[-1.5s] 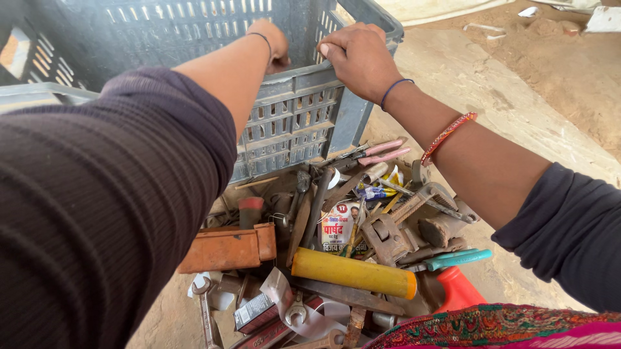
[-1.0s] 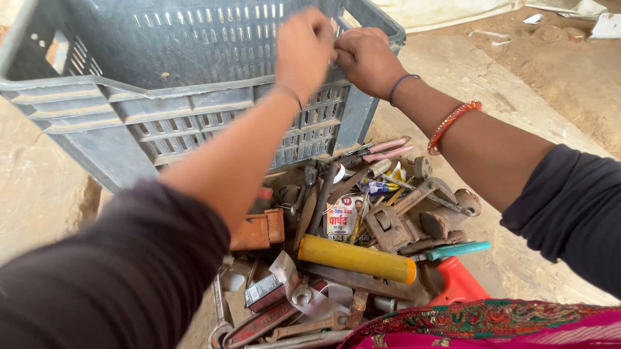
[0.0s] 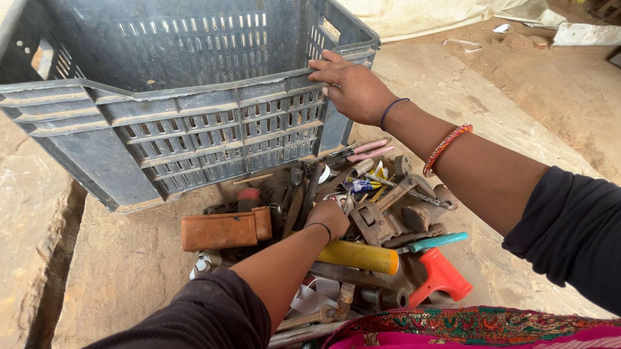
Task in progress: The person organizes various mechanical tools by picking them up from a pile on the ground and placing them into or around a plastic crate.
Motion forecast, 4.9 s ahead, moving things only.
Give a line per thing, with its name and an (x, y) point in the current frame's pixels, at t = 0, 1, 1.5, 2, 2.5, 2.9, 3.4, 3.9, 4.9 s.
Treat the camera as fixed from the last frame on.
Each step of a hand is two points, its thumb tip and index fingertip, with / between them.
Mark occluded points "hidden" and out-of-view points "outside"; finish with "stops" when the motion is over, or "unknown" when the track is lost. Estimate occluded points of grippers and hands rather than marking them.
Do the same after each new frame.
silver ring spanner: (409, 192) (409, 192) (409, 192) (409, 192) (409, 192) (420, 194) (346, 165) (320, 174) (308, 189)
rusty pipe wrench: (374, 221) (374, 221) (374, 221) (378, 221) (388, 220) (391, 226) (385, 222) (367, 225) (367, 225)
left hand: (338, 224)/(330, 225) (339, 229)/(327, 224) (345, 231)/(340, 233) (358, 223)/(352, 214) (378, 232)/(371, 208) (375, 222)/(380, 202) (373, 219)/(371, 213) (314, 195)/(311, 197) (308, 175)/(306, 175)
right hand: (329, 91)/(314, 79) (350, 187)/(346, 184) (388, 167)/(389, 168) (385, 187)/(388, 176) (388, 192)/(394, 179) (395, 188)/(385, 179) (335, 157)/(331, 157) (338, 186)/(335, 185) (316, 205)/(312, 199)

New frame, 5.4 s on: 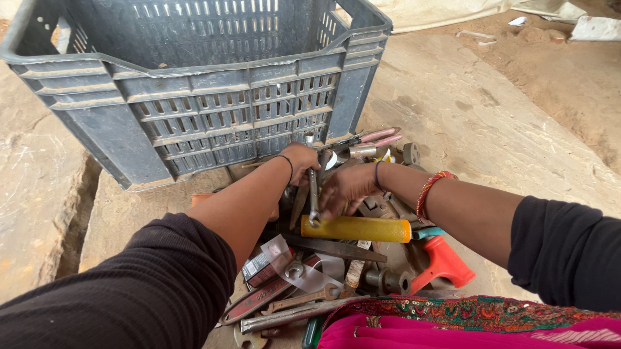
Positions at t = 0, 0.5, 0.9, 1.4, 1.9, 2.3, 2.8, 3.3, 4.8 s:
yellow plastic tube: (355, 229) (392, 181) (394, 192) stops
silver ring spanner: (313, 184) (296, 180) (326, 192) (320, 171) (320, 171) (320, 171) (320, 171) (320, 171) hidden
silver open-end spanner: (294, 268) (294, 268) (294, 268) (294, 268) (294, 268) (294, 268) (294, 268) (294, 268) (347, 194)
left hand: (318, 167)/(315, 170) (310, 167)/(307, 170) (321, 182)/(322, 183) (299, 185)/(292, 187) (321, 148)/(319, 155) (332, 185)/(328, 187) (301, 212)/(303, 195) (307, 207)/(317, 195) (309, 222)/(316, 202)
right hand: (326, 220)/(323, 212) (360, 178)/(365, 161) (355, 175)/(362, 169) (326, 214)/(316, 208) (321, 188)/(324, 185) (336, 168)/(337, 171) (323, 196)/(324, 197) (329, 230)/(300, 236) (348, 173)/(362, 180)

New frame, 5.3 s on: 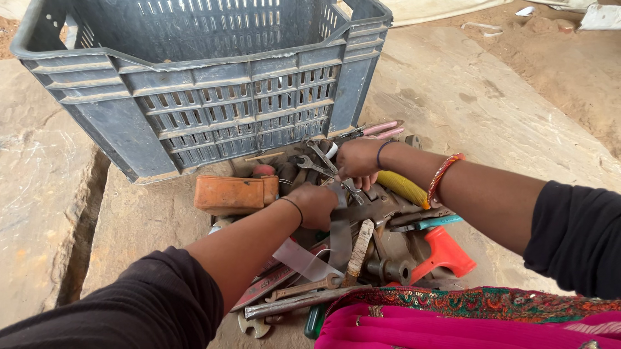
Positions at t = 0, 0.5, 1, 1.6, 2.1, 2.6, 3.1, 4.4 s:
steel chisel rod: (306, 301) (306, 301) (306, 301) (306, 301) (306, 301) (285, 311) (305, 275) (292, 218)
orange open box: (236, 194) (236, 194) (236, 194) (236, 194) (236, 194) (236, 194) (236, 211) (208, 208)
flat metal file: (347, 214) (313, 158) (312, 175) (318, 186) stops
silver open-end spanner: (328, 173) (323, 201) stops
small rusty spanner: (305, 288) (305, 288) (300, 289) (329, 229) (349, 187) hidden hidden hidden
grey plastic strip: (309, 264) (309, 264) (309, 264) (300, 255) (291, 265) stops
left hand: (325, 227)/(323, 215) (319, 159)/(317, 160) (309, 165)/(304, 173) (316, 163)/(311, 169) (325, 172)/(317, 178) (321, 173)/(317, 176) (274, 204)/(260, 199) (189, 165)/(182, 169)
right hand: (340, 178)/(350, 182) (344, 153)/(355, 158) (334, 292)/(331, 277) (334, 280)/(349, 269) (358, 188)/(370, 191) (316, 340)/(315, 318) (314, 289)/(308, 276) (285, 203)/(299, 214)

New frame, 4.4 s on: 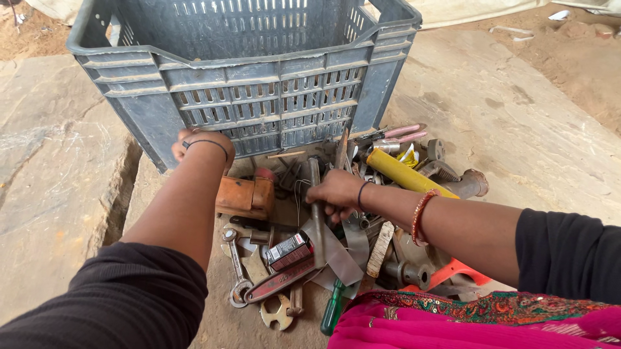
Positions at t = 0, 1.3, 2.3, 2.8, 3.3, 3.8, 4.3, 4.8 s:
steel chisel rod: (316, 213) (314, 222) (318, 202) (315, 174) (323, 127) (335, 122) (335, 103) (334, 69)
orange open box: (243, 197) (221, 177) (201, 202) stops
left hand: (217, 158)/(210, 161) (227, 128)/(220, 124) (324, 157)/(315, 162) (333, 129)/(321, 131) (342, 59)/(332, 76) (342, 73)/(346, 81) (350, 48)/(348, 58) (333, 19)/(333, 30)
right hand: (309, 198)/(322, 209) (306, 209)/(324, 219) (315, 186)/(322, 199) (306, 167)/(314, 178) (305, 143)/(318, 159) (327, 127)/(323, 139) (321, 118)/(316, 130) (346, 82)/(318, 118)

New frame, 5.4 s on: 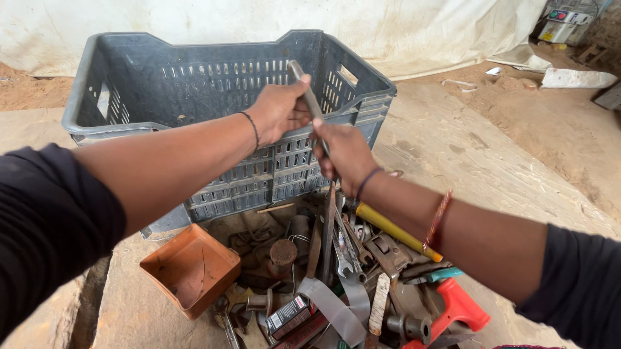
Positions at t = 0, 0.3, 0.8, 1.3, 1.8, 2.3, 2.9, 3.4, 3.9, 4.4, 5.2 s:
grey plastic crate: (228, 121) (228, 121) (227, 115) (226, 112) (228, 115) (224, 116) (224, 118) (223, 115) (218, 117) (218, 119) (214, 126)
steel chisel rod: (311, 102) (312, 79) (308, 81) hidden hidden hidden hidden hidden hidden hidden hidden
left hand: (309, 79)/(310, 99) (304, 86)/(311, 97) (318, 114)/(306, 114) (318, 115)/(305, 112) (320, 116)/(307, 114) (321, 117)/(309, 116) (319, 117)/(307, 117) (319, 116)/(308, 117) (319, 119)/(308, 119) (320, 118)/(309, 118) (318, 125)/(319, 124)
right hand: (317, 122)/(313, 142) (318, 82)/(314, 93) (313, 81)/(313, 89) (322, 106)/(320, 110) (312, 80)/(316, 85) (351, 269)/(361, 262) (320, 281)/(322, 278) (317, 199)/(334, 183) (317, 206)/(341, 203) (330, 218)/(336, 225) (336, 148)/(330, 154)

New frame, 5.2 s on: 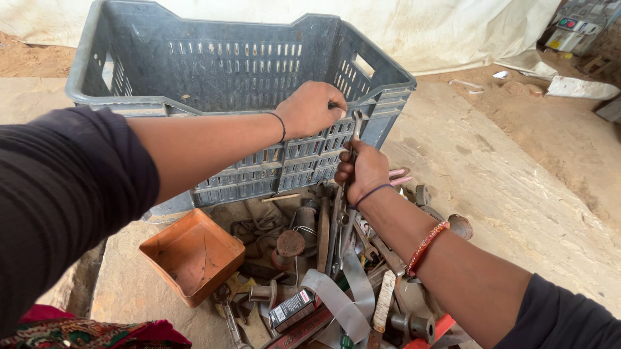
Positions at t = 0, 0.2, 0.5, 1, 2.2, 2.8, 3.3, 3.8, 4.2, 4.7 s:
grey plastic crate: (238, 109) (237, 106) (237, 106) (237, 106) (237, 106) (237, 106) (237, 106) (234, 100) (236, 95) (233, 93)
silver ring spanner: (350, 160) (351, 142) (344, 134) (332, 140) (336, 130) (328, 115) (318, 110) (348, 68) (331, 75) hidden
left hand: (341, 114)/(341, 113) (349, 111)/(343, 113) (346, 95)/(356, 108) (343, 96)/(339, 103) (338, 96)/(340, 108) (330, 85)/(325, 93) (305, 55)/(306, 62) (303, 87)/(301, 92) (302, 87)/(297, 93) (302, 97)/(294, 99)
right hand: (355, 139)/(349, 145) (355, 119)/(347, 127) (354, 105)/(344, 123) (336, 119)/(319, 130) (342, 122)/(327, 144) (332, 128)/(317, 140) (330, 145)/(321, 153) (350, 63)/(349, 74) (343, 72)/(344, 83) (334, 90)/(339, 99)

